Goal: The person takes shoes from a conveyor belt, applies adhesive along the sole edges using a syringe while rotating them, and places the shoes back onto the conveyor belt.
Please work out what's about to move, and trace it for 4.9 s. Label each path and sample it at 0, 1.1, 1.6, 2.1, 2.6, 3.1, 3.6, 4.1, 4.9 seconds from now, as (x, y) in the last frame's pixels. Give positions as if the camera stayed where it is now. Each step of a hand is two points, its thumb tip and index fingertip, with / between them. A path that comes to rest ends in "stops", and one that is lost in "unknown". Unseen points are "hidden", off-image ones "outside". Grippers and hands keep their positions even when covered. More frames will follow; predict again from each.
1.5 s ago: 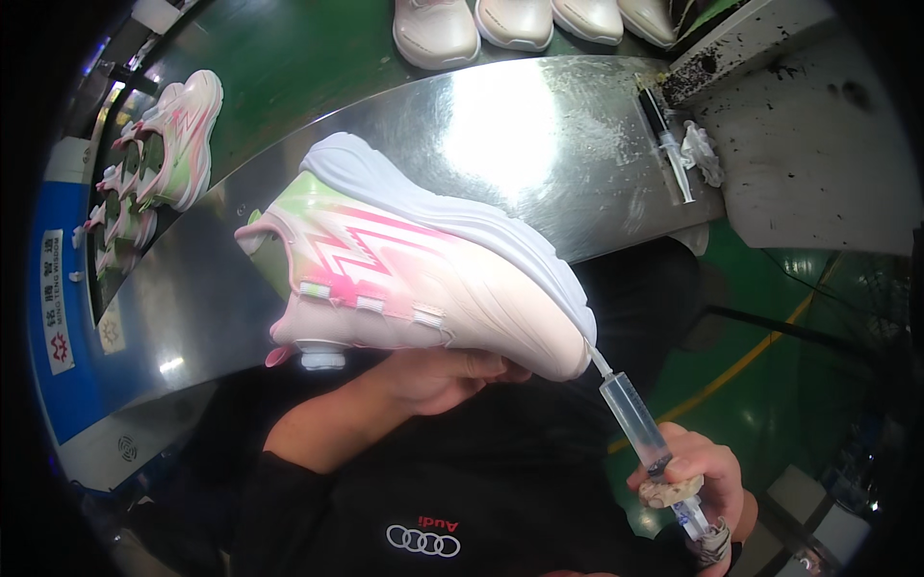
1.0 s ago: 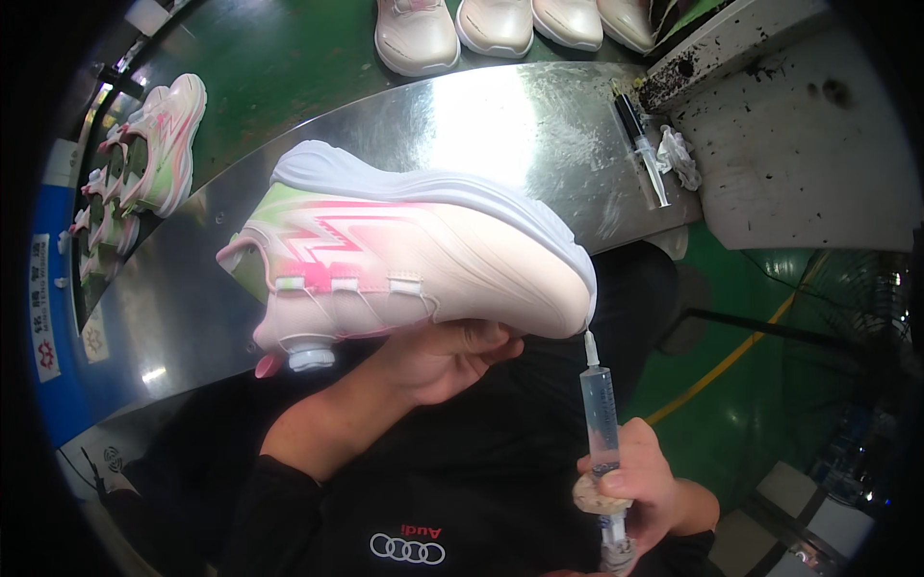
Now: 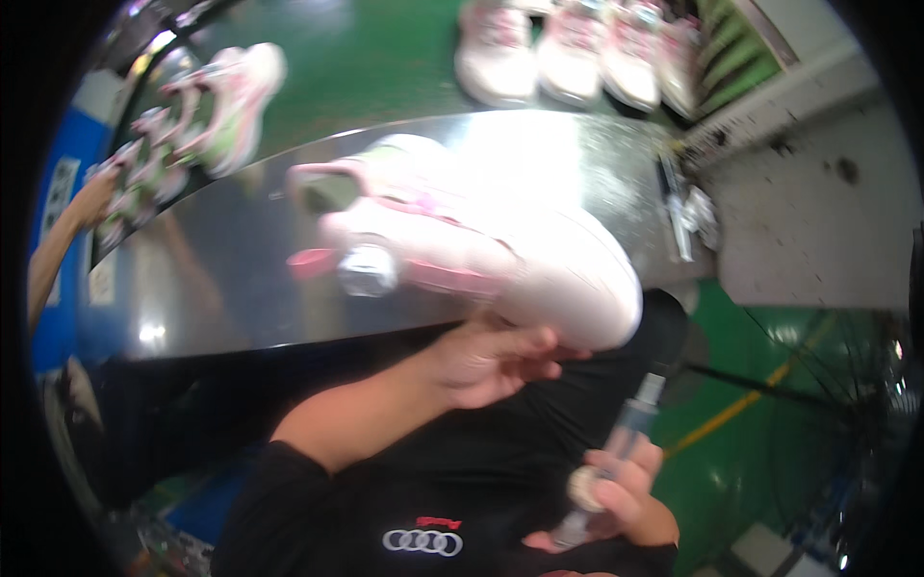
clear adhesive syringe: (618, 447) (590, 246) (597, 244) (643, 262) (650, 275) (634, 239) (581, 239) (592, 251) (570, 310)
pink and white sneaker: (462, 248) (445, 29) stops
pink and white sneaker: (238, 110) (255, 96) (280, 134) (347, 194) (398, 194) (443, 238) (449, 256) (438, 245) (395, 212)
left hand: (538, 335)/(564, 311) (233, 154)/(213, 140) (261, 167)/(234, 114) (285, 143)/(291, 130) (387, 77)/(384, 67) (367, 207)/(384, 111) (385, 262)/(394, 134) (367, 224)/(380, 120) (314, 133)/(361, 95)
right hand: (531, 520)/(600, 478) (549, 289)/(597, 216) (555, 289)/(604, 220) (633, 324)/(647, 239) (666, 364)/(653, 254) (843, 428)/(700, 227) (850, 427)/(652, 225) (819, 453)/(653, 249) (711, 438)/(595, 308)

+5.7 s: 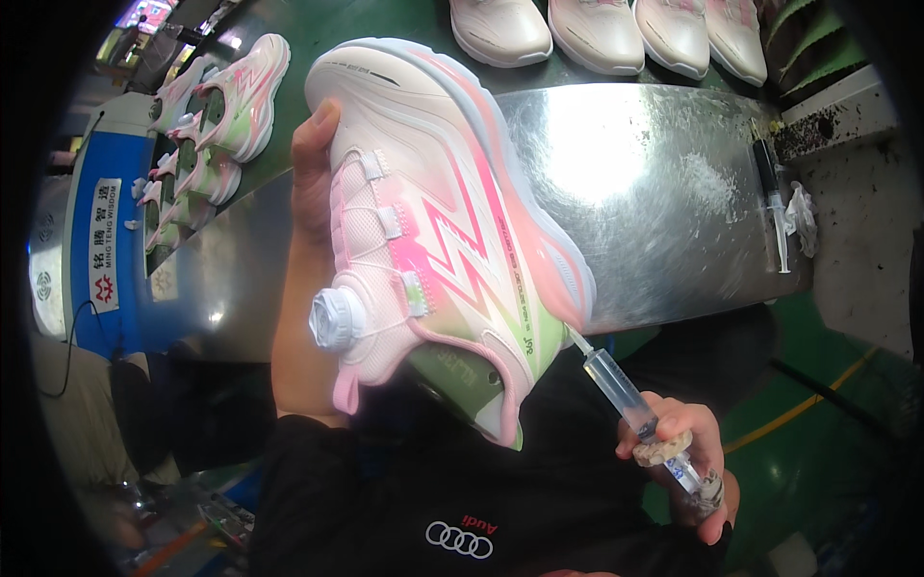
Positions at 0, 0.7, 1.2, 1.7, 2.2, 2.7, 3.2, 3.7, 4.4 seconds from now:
clear adhesive syringe: (640, 415) (607, 384) (579, 389) (579, 443) (670, 529) (693, 527) (653, 501) (643, 480) (686, 268)
pink and white sneaker: (440, 238) (416, 257) (417, 297) (450, 310) (503, 320) (552, 312) (571, 288) (550, 266) (415, 113)
left hand: (313, 104)/(386, 85) (290, 224)/(330, 196) (325, 380)/(347, 326) (422, 453)/(461, 374) (538, 446)/(582, 394) (603, 406)/(626, 377) (628, 387)/(658, 358) (627, 376)/(662, 342) (381, 227)/(419, 183)
right hand: (709, 542)/(661, 427) (634, 526)/(609, 395) (586, 530)/(583, 400) outside/(579, 452) outside/(674, 560) outside/(682, 571) (570, 576)/(627, 535) (565, 543)/(624, 519) (624, 339)/(693, 257)

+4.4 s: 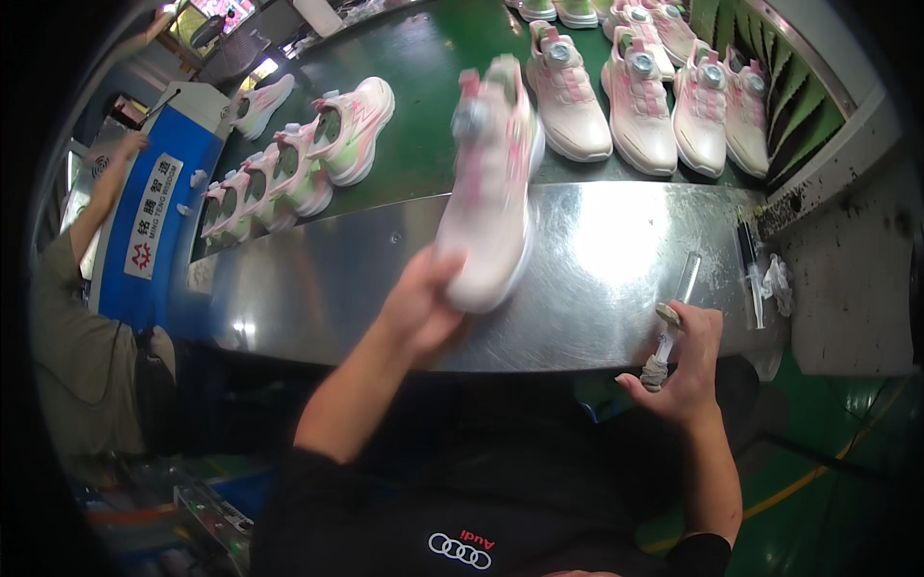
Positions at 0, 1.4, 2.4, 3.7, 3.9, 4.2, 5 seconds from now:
clear adhesive syringe: (673, 317) (694, 319) (723, 329) (644, 315) (651, 319) (659, 327) (639, 389)
pink and white sneaker: (491, 188) (553, 130) stops
pink and white sneaker: (352, 131) (431, 234) (541, 246) (490, 300) (491, 294) (493, 273) (492, 261)
left hand: (459, 263)/(484, 240) (386, 324)/(353, 251) (495, 186)/(495, 129) (478, 310)/(479, 199) (473, 296)/(471, 193) (462, 265)/(457, 168) (415, 180)/(461, 157)
right hand: (624, 374)/(676, 307) (667, 386)/(691, 308) (757, 447)/(736, 308) (847, 467)/(677, 296) (828, 483)/(685, 302) (800, 470)/(682, 317) (742, 490)/(653, 381)

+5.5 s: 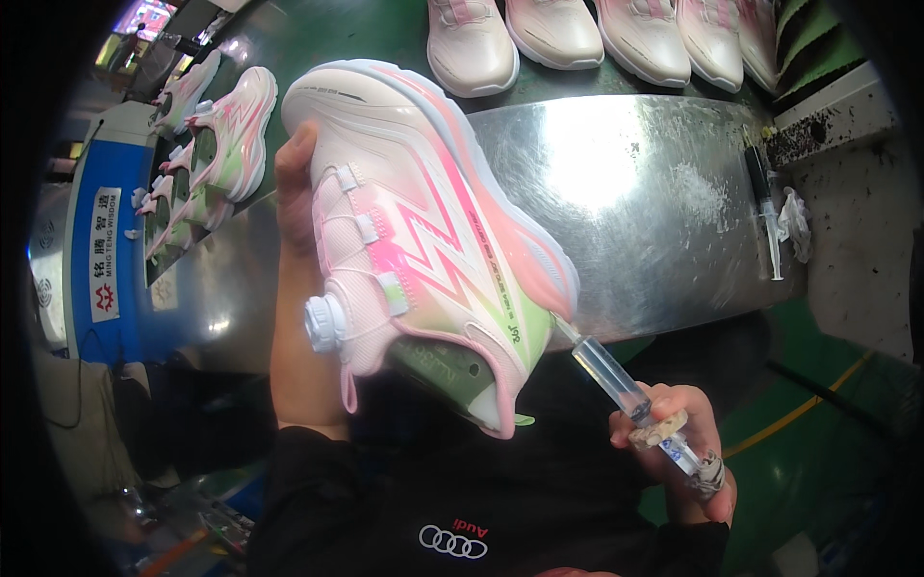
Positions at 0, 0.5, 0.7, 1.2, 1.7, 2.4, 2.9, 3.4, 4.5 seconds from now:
clear adhesive syringe: (635, 404) (611, 390) (596, 377) (571, 390) (577, 481) (686, 537) (661, 517) (638, 489) (676, 252)
pink and white sneaker: (426, 242) (398, 260) (387, 264) (426, 313) (451, 325) (523, 310) (539, 291) (544, 269) (418, 33)
left hand: (289, 132)/(362, 102) (285, 177)/(348, 170) (259, 261)/(290, 235) (346, 416)/(372, 353) (435, 456)/(478, 383) (573, 425)/(608, 379) (596, 395)/(622, 360) (603, 386)/(651, 347) (352, 169)/(379, 152)
right hand: (732, 522)/(649, 401) (680, 518)/(621, 384) (641, 521)/(600, 370) (598, 545)/(576, 387) outside/(583, 480) outside/(686, 571) outside/(640, 559) (560, 554)/(605, 525) (613, 319)/(680, 237)

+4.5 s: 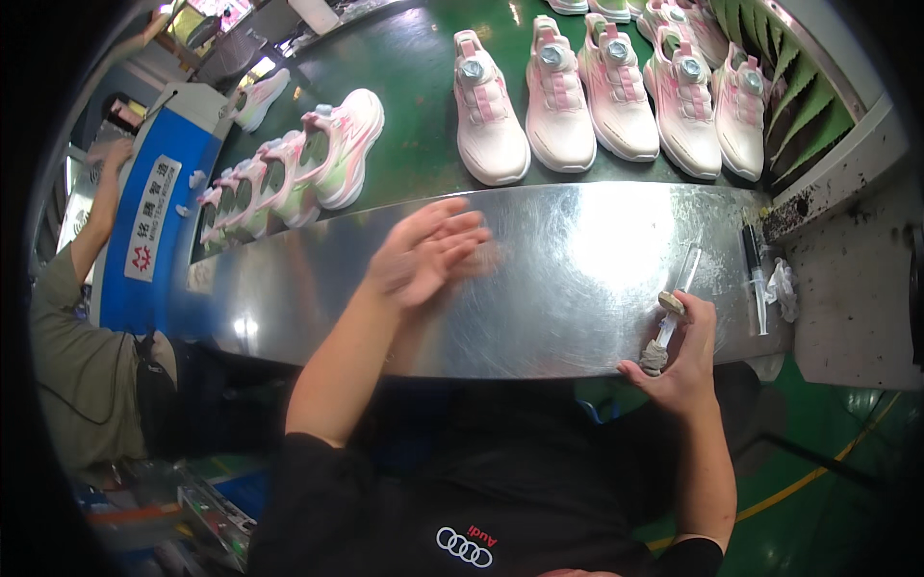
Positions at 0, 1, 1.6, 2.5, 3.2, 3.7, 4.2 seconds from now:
clear adhesive syringe: (674, 306) (663, 309) (713, 338) (682, 355) (613, 368) (647, 375) (636, 388)
pink and white sneaker: (342, 149) (379, 231) (438, 262) (497, 310) (490, 339) (488, 312) (486, 288)
left hand: (431, 214)/(451, 205) (350, 308)/(307, 246) (393, 183)/(397, 188) (457, 296)/(458, 195) (463, 354)/(471, 232) (444, 302)/(456, 200) (414, 233)/(457, 183)
right hand: (621, 359)/(677, 293) (614, 366)/(671, 296) (689, 404)/(720, 313) (828, 532)/(725, 348) (818, 538)/(653, 363) (778, 547)/(682, 380) (746, 511)/(658, 389)

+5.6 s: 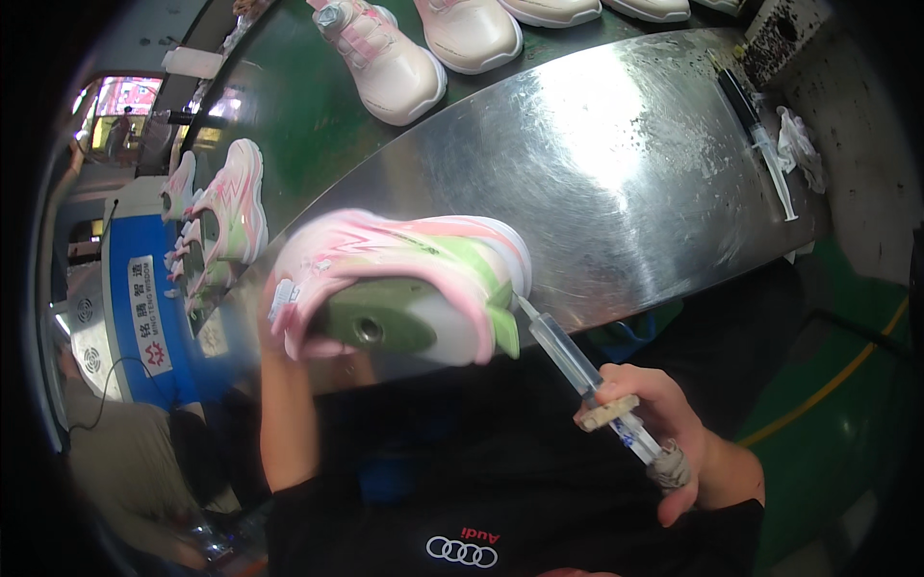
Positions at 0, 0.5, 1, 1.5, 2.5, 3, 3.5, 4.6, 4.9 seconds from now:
clear adhesive syringe: (589, 385) (564, 393) (559, 473) (672, 538) (656, 487) (655, 491) (662, 261) (638, 218) (635, 216)
pink and white sneaker: (401, 286) (419, 323) (426, 337) (471, 324) (499, 304) (478, 287) (393, 323) (335, 65) (335, 65)
pink and white sneaker: (235, 202) (235, 202) (235, 202) (235, 202) (235, 202) (235, 202) (235, 202) (251, 185) (250, 182)
left hand: (274, 273)/(321, 245) (356, 419)/(379, 356) (449, 459)/(494, 378) (557, 434)/(600, 379) (609, 379)/(653, 334) (605, 369)/(649, 323) (381, 427)/(412, 345) (266, 242)/(249, 234) (257, 205)/(226, 194)
right hand: (662, 533)/(594, 388) (593, 544)/(564, 398) outside/(565, 475) outside/(675, 564) (581, 554)/(613, 527) (585, 544)/(620, 529) (622, 333)/(660, 246) (600, 290)/(633, 197) (596, 288)/(630, 198)

